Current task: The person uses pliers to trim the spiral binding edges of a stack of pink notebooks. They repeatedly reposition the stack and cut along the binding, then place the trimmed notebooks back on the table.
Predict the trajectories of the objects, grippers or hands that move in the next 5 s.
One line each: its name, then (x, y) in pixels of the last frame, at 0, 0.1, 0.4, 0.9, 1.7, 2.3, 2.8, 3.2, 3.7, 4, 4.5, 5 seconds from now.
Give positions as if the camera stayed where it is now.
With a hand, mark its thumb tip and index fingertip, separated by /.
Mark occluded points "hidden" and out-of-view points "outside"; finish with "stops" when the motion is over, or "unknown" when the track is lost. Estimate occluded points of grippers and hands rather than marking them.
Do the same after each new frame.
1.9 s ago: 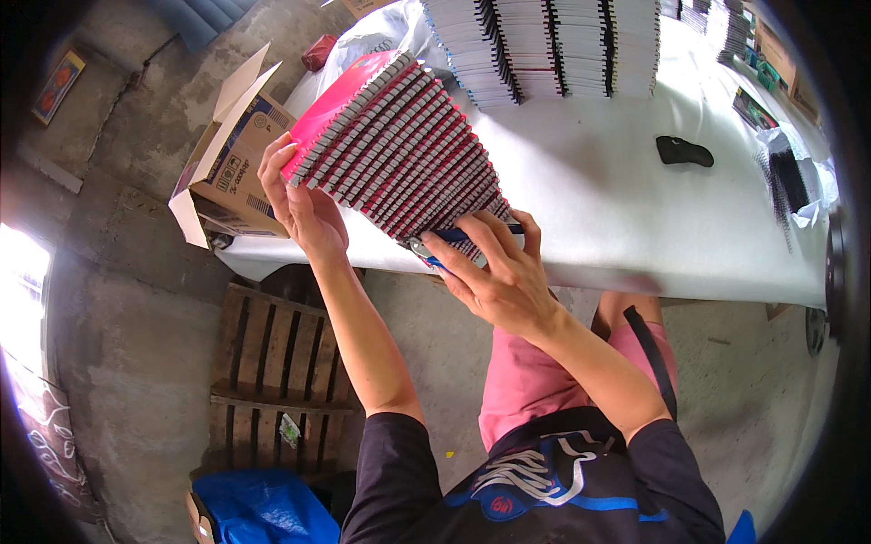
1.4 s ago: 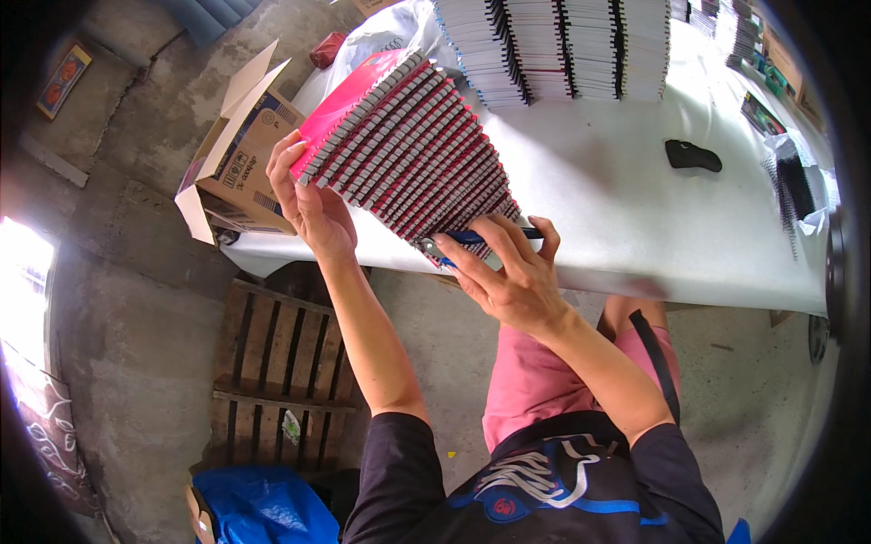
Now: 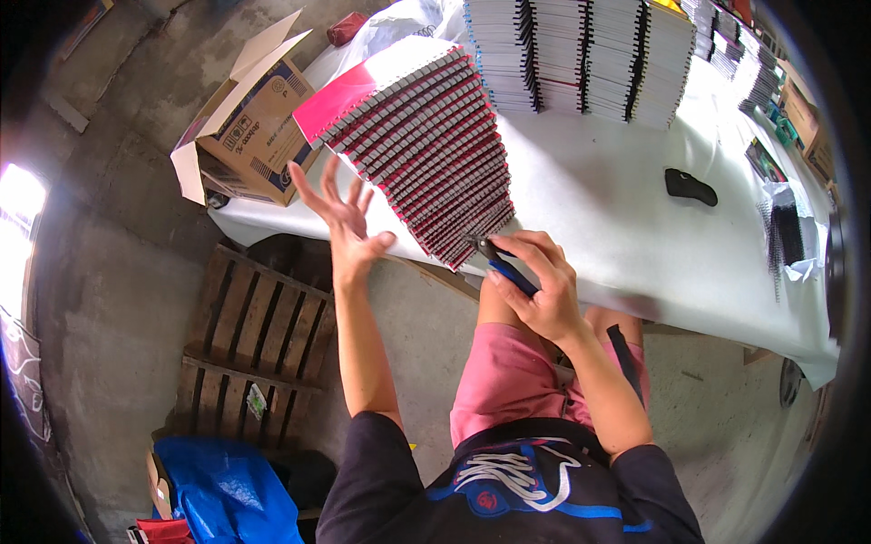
blue-handled pliers: (505, 264) (506, 266) (516, 268) (505, 278) (529, 282) (466, 240) (468, 230) (451, 268) (482, 255) (487, 261) (478, 251) (464, 241)
left hand: (394, 233)/(284, 168) (422, 233)/(297, 180) (424, 208)/(303, 171) (438, 216)/(326, 182) (437, 227)/(356, 178) (429, 228)/(338, 171) (429, 230)/(339, 171) (429, 233)/(336, 172) (423, 237)/(316, 171) (410, 222)/(307, 169) (303, 197)/(236, 135) (307, 136)/(346, 89)
right hand: (492, 276)/(497, 240) (496, 279)/(501, 244) (504, 283)/(508, 249) (493, 291)/(493, 255) (514, 292)/(513, 256) (460, 257)/(447, 227) (457, 248)/(437, 222) (455, 248)/(439, 242) (471, 270)/(471, 234) (475, 276)/(476, 239) (467, 271)/(461, 240) (457, 261)/(442, 236)

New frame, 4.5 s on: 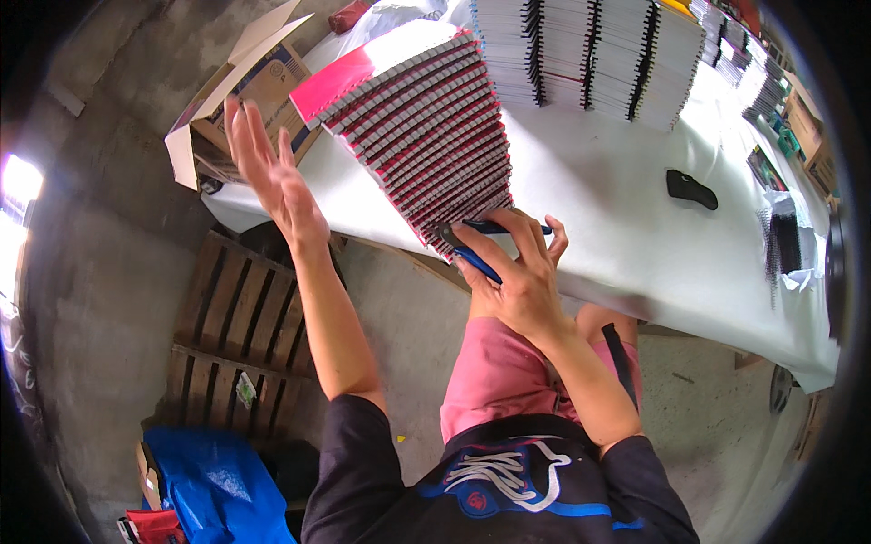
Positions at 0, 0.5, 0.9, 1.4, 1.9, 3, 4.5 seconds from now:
blue-handled pliers: (476, 243) (462, 233) (465, 226) (452, 244) (470, 257) (472, 244) (495, 264)
left hand: (296, 181)/(229, 115) (303, 116)/(346, 70) (295, 120)/(332, 71) (291, 120)/(327, 69) (284, 118)/(316, 69) (291, 133)/(327, 65) (432, 219)/(323, 179)
right hand: (464, 264)/(459, 231) (453, 252)/(440, 226) (450, 241)/(434, 226) (447, 257)/(441, 228) (453, 267)/(457, 235) (464, 260)/(457, 227) (481, 282)/(476, 249)

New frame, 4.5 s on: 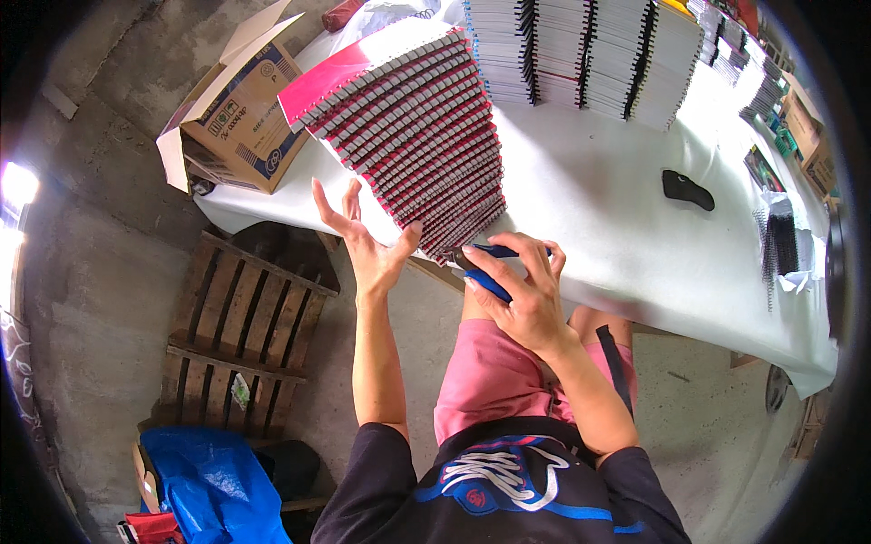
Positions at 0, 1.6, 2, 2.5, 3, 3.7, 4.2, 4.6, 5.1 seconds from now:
blue-handled pliers: (486, 268) (436, 263) (446, 265) (465, 256) (488, 266) (449, 259) (449, 282) (460, 262) (452, 253)
left hand: (422, 223)/(311, 183) (418, 236)/(326, 181) (423, 245)/(330, 174) (429, 238)/(328, 172) (431, 220)/(324, 185) (419, 239)/(321, 184) stops
right hand: (471, 286)/(466, 253) (432, 272)/(432, 241) (439, 271)/(445, 242) (457, 271)/(459, 236) (476, 278)/(479, 247) (439, 274)/(441, 241) (439, 268)/(440, 267) (449, 275)/(452, 244) (451, 271)/(440, 243)

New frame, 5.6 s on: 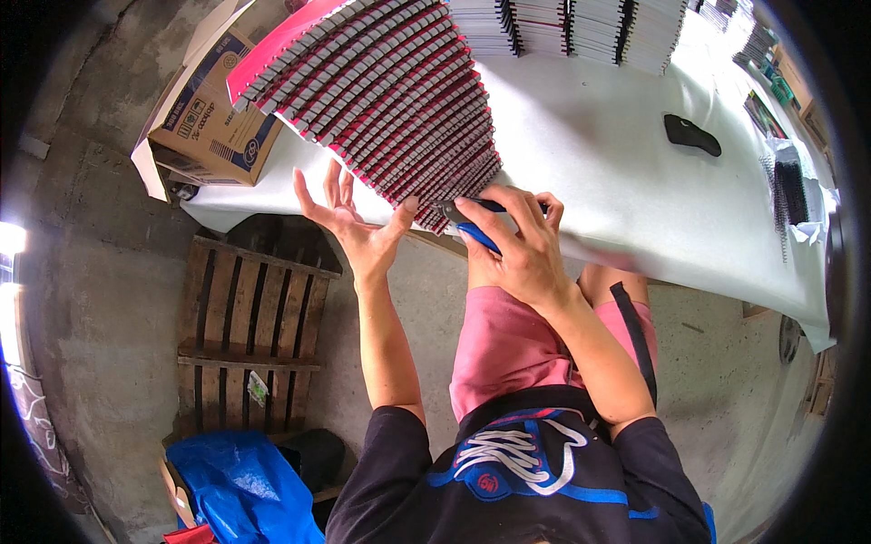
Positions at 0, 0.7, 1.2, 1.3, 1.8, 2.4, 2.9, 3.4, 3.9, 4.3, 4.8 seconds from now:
blue-handled pliers: (476, 223) (452, 224) (449, 242) (445, 251) (445, 241) (454, 233) (450, 236) (476, 236) (455, 231) (450, 232) (446, 246)
left hand: (423, 203)/(295, 171) (419, 217)/(301, 165) (419, 218)/(299, 163) (419, 219)/(300, 164) stops
right hand: (467, 239)/(460, 205) (449, 242)/(437, 210) (436, 242)/(432, 229) (435, 245)/(430, 238) (430, 245)/(431, 223) (449, 249)/(441, 216) (440, 251)/(433, 218) (464, 254)/(458, 218) (448, 251)/(440, 215) (447, 253)/(435, 218) (435, 250)/(430, 238)

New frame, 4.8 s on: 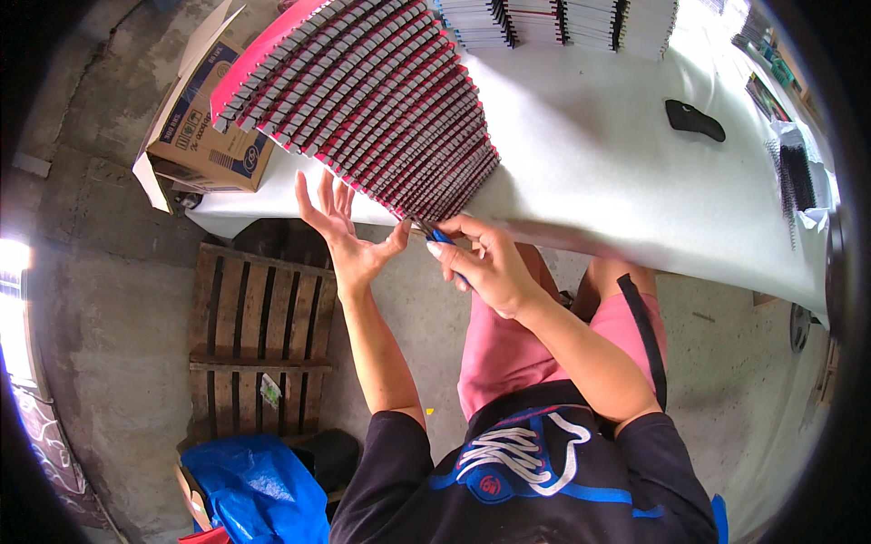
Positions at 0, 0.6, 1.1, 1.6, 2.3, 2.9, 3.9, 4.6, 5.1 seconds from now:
blue-handled pliers: (445, 246) (448, 237) (446, 236) (447, 240) (452, 247) (459, 232) (461, 249) (468, 226) (483, 233)
left hand: (412, 223)/(293, 176) (416, 230)/(294, 174) (417, 232)/(295, 172) (415, 227)/(295, 170) (416, 230)/(294, 170) (420, 232)/(296, 172) (423, 239)/(301, 172) (430, 240)/(308, 178) (429, 228)/(318, 186)
right hand: (434, 251)/(429, 238) (442, 254)/(434, 221) (440, 248)/(436, 233) (443, 257)/(434, 225) (435, 257)/(434, 237) (454, 251)/(440, 224) (449, 259)/(446, 227) (461, 248)/(446, 229) (473, 251)/(464, 220)

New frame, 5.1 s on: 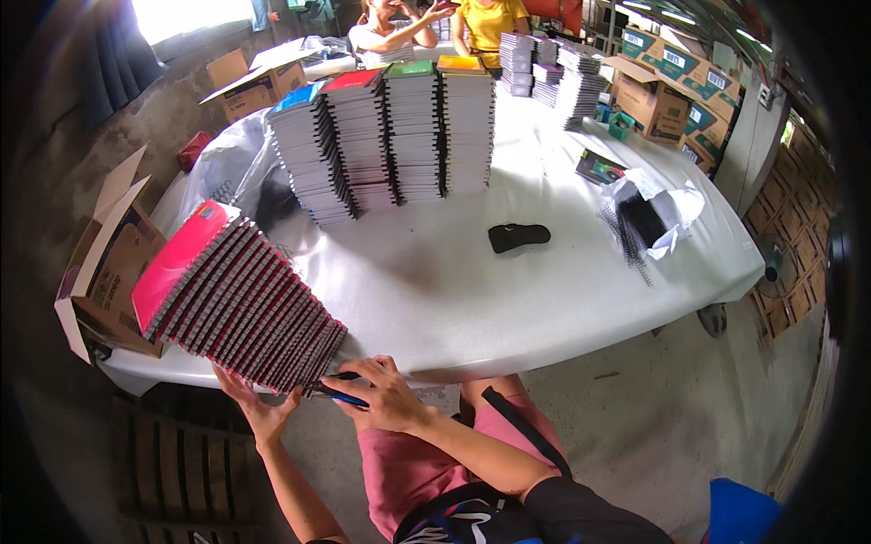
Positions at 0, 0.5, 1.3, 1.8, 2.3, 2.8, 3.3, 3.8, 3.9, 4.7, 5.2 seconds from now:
blue-handled pliers: (342, 389) (342, 395) (327, 405) (338, 400) (332, 391) (335, 408) (338, 399) (334, 389) (335, 388) (330, 400) (334, 391)
right hand: (339, 404)/(323, 382) (339, 408)/(326, 386) (319, 414)/(316, 395) (334, 413)/(323, 387) (336, 402)/(317, 389) (327, 415)/(315, 395) (333, 410)/(327, 388) (335, 403)/(320, 387) (336, 402)/(320, 388) (326, 407)/(321, 395) (336, 403)/(325, 386)

